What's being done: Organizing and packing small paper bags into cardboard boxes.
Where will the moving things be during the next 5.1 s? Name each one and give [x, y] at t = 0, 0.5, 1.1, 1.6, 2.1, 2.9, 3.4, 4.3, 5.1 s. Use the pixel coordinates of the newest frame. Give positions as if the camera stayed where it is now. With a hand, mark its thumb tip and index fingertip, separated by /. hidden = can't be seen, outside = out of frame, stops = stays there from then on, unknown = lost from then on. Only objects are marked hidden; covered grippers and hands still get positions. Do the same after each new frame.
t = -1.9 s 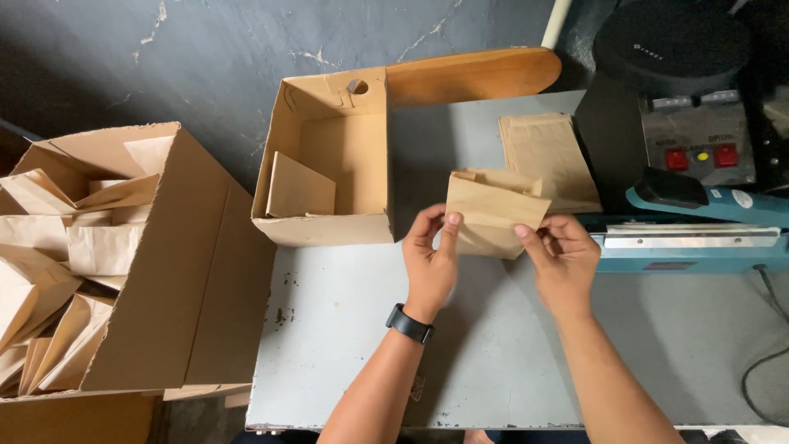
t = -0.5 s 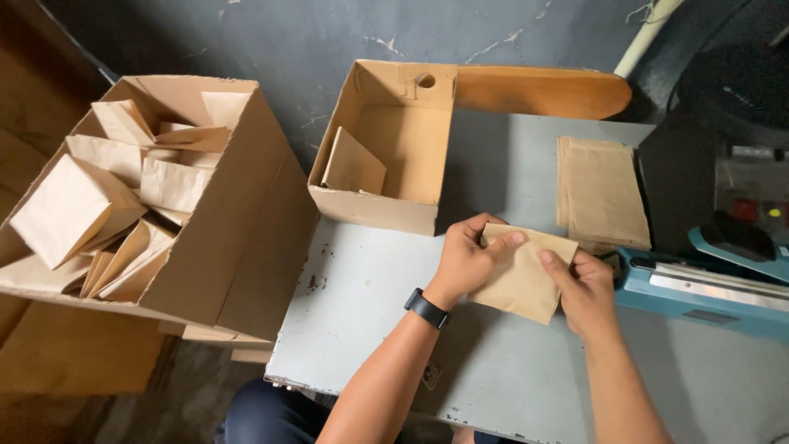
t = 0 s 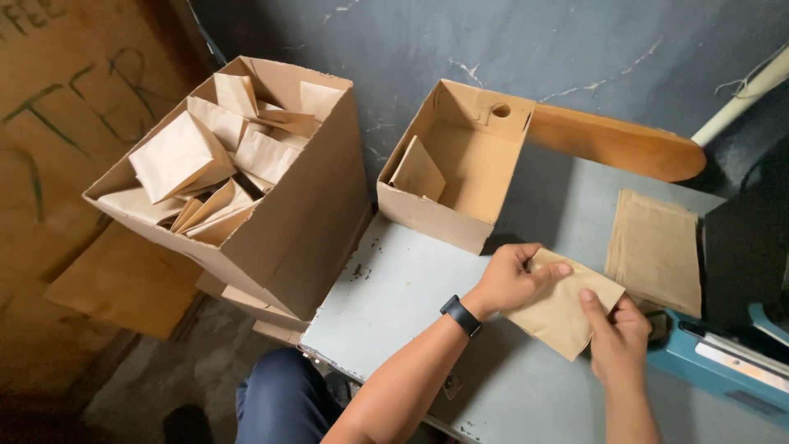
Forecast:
folded brown paper bag: [563, 302] [550, 312] [549, 310] [533, 319] [531, 313] [558, 320] [578, 304] [445, 176] [451, 180]
left hand: [561, 271]/[547, 279] [553, 264]/[526, 288] [555, 271]/[553, 279] [551, 263]/[538, 281] [501, 282]/[500, 293] [392, 197]/[380, 190] stops
right hand: [590, 296]/[590, 288] [580, 296]/[568, 290] [582, 298]/[573, 299] [571, 295]/[568, 308] [567, 288]/[563, 302] [597, 299]/[590, 308] [621, 290]/[612, 290] [431, 183]/[451, 199] [434, 208]/[457, 215]

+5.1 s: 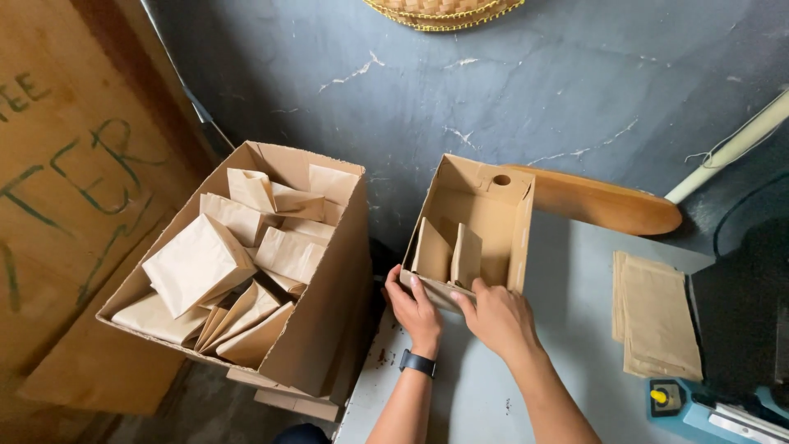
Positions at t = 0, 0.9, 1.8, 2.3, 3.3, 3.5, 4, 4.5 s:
large open cardboard box of paper bags: [244, 265] [244, 265] [260, 278] [260, 278] [257, 293] [261, 298] [331, 365] [479, 425]
left hand: [411, 278]/[401, 266] [416, 299]/[398, 281] [188, 337]/[133, 352] [124, 334]/[117, 318] [157, 378]/[129, 347] [197, 414]/[167, 410] outside outside
right hand: [460, 297]/[480, 299] [561, 423]/[542, 431] [536, 409]/[539, 407] [454, 417]/[453, 396] [301, 432]/[340, 378] [312, 401]/[313, 378] [439, 426]/[446, 422] outside

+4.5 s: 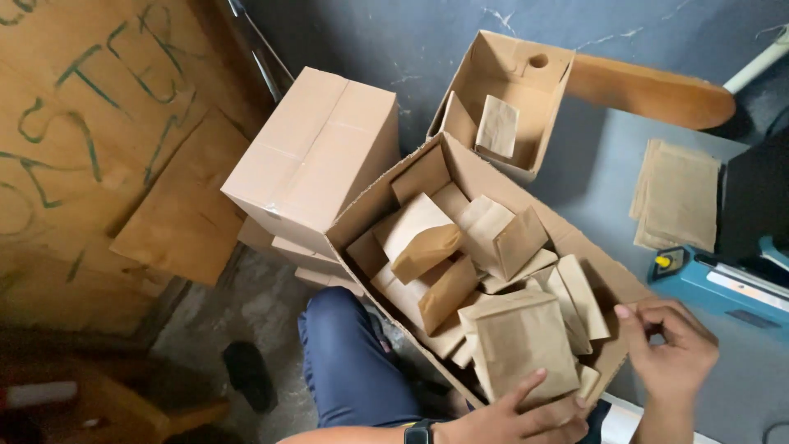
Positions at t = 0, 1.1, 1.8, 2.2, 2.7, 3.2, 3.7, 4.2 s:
large open cardboard box of paper bags: [487, 284] [571, 305] [573, 297] [568, 313] stops
bunch of folded brown paper bags: hidden [492, 283] [527, 254] [591, 231] [580, 230] [579, 234] [585, 242] [543, 278]
folded brown paper bag: hidden hidden hidden [493, 249] [473, 255] [480, 256] [498, 219] [527, 206]
left hand: [551, 435]/[583, 422] [446, 307]/[430, 334] [455, 277]/[440, 286] [491, 226]/[485, 217] [482, 244]/[479, 230] [484, 237]/[475, 209] [489, 197]/[499, 173] [491, 175]/[495, 145]
right hand: [622, 311]/[634, 323] [563, 309]/[548, 268] [563, 264]/[554, 228] [618, 232]/[623, 192] [608, 226]/[600, 194] [609, 223]/[603, 197] [612, 229]/[600, 200] [559, 241]/[547, 238]

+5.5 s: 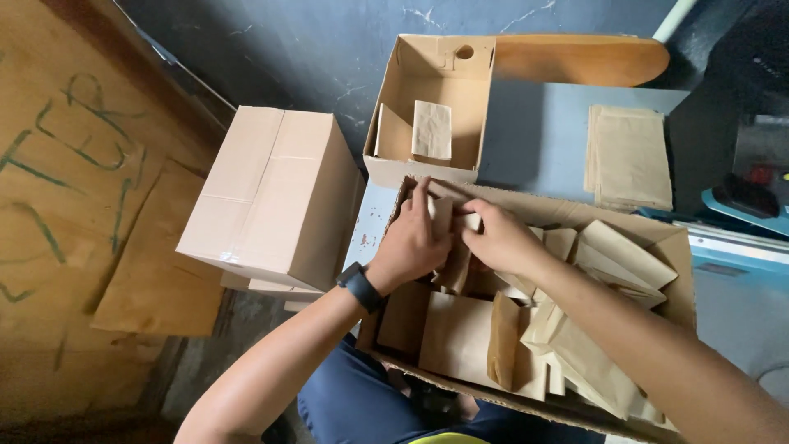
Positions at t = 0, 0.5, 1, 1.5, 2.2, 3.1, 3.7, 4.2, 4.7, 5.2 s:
bunch of folded brown paper bags: [460, 250] [466, 241] [459, 244] [463, 244] [471, 242] [474, 239] [494, 249] [494, 249] hidden hidden
folded brown paper bag: [434, 222] [428, 226] [423, 221] [423, 221] [426, 221] [419, 234] [420, 237] [420, 229] [420, 221] [422, 222]
folded brown paper bag: hidden hidden [502, 265] [511, 262] [507, 270] [510, 264] [519, 252] [489, 199] [520, 246] [523, 262]
left hand: [441, 234]/[424, 176] [455, 231]/[454, 197] [449, 254]/[456, 229] [449, 248]/[452, 238] [448, 247]/[449, 239] [467, 246]/[467, 224] [499, 255]/[487, 253] [453, 193]/[466, 198] [473, 275]/[476, 244] [481, 258]/[477, 245]
right hand: [461, 233]/[465, 210] [489, 239]/[474, 201] [521, 231]/[510, 225] [525, 255]/[536, 219] [522, 253]/[513, 230] [536, 247]/[523, 231] [516, 208]/[514, 205] [503, 200]/[502, 181] [557, 270]/[523, 209] [579, 265]/[547, 252]

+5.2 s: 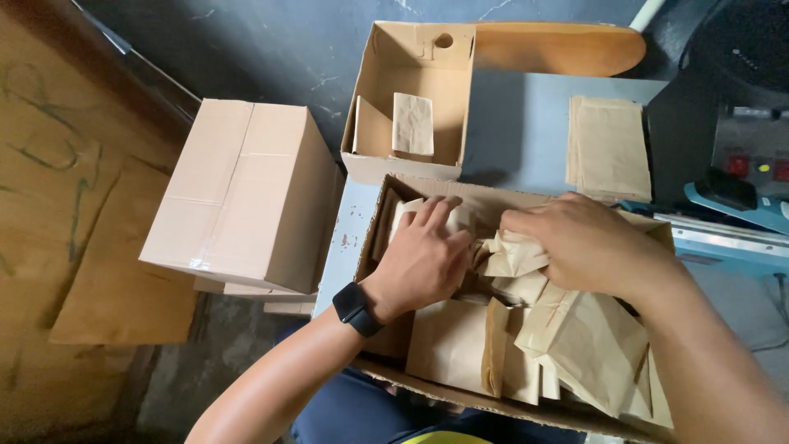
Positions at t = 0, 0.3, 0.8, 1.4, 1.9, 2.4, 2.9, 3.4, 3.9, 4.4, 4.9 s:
folded brown paper bag: [510, 255] [491, 271] [475, 279] [478, 277] [471, 264] [470, 264] [472, 260] [470, 260] [460, 261] [466, 254] [475, 252]
left hand: [468, 253]/[464, 239] [459, 255]/[453, 238] [448, 241]/[451, 218] [448, 237]/[448, 223] [450, 235]/[446, 220] [462, 248]/[449, 234] [455, 253]/[452, 242] [460, 259]/[449, 244] [440, 245]/[440, 209] [445, 237]/[429, 197] [422, 235]/[428, 217]
right hand: [566, 256]/[534, 244] [513, 255]/[487, 261] [486, 271]/[486, 275] [510, 263]/[496, 258] [501, 238]/[474, 213] [506, 253]/[467, 229] [489, 255]/[476, 231] [482, 247]/[482, 226] [473, 251]/[479, 215] [479, 240]/[481, 216] [480, 242]/[484, 216]

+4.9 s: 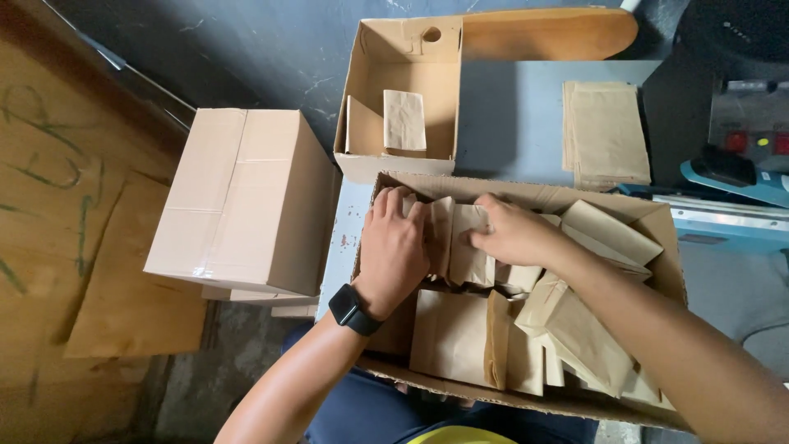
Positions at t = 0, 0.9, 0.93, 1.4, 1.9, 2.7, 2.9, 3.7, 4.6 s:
folded brown paper bag: [408, 216] [411, 223] [412, 223] [403, 233] stops
folded brown paper bag: [471, 245] [471, 247] [472, 247] [461, 226] [454, 223] [461, 222] [463, 221] [458, 223] [466, 236]
folded brown paper bag: [520, 268] [520, 268] [520, 268] [520, 268] [517, 263] [501, 261] [498, 260] [495, 263] [500, 259]
left hand: [416, 230]/[421, 212] [410, 234]/[414, 229] [411, 234]/[414, 229] [488, 287]/[484, 277] [478, 278]/[472, 268] [472, 261]/[477, 250] [473, 259]/[482, 249] [477, 266]/[483, 231] [489, 283]/[482, 265]
right hand: [476, 235]/[479, 209] [472, 242]/[477, 212] [473, 242]/[478, 211] [475, 225]/[466, 203] [559, 243]/[522, 243] [527, 226]/[492, 235] [519, 244]/[492, 207] [514, 233]/[488, 212] [580, 270]/[557, 245]

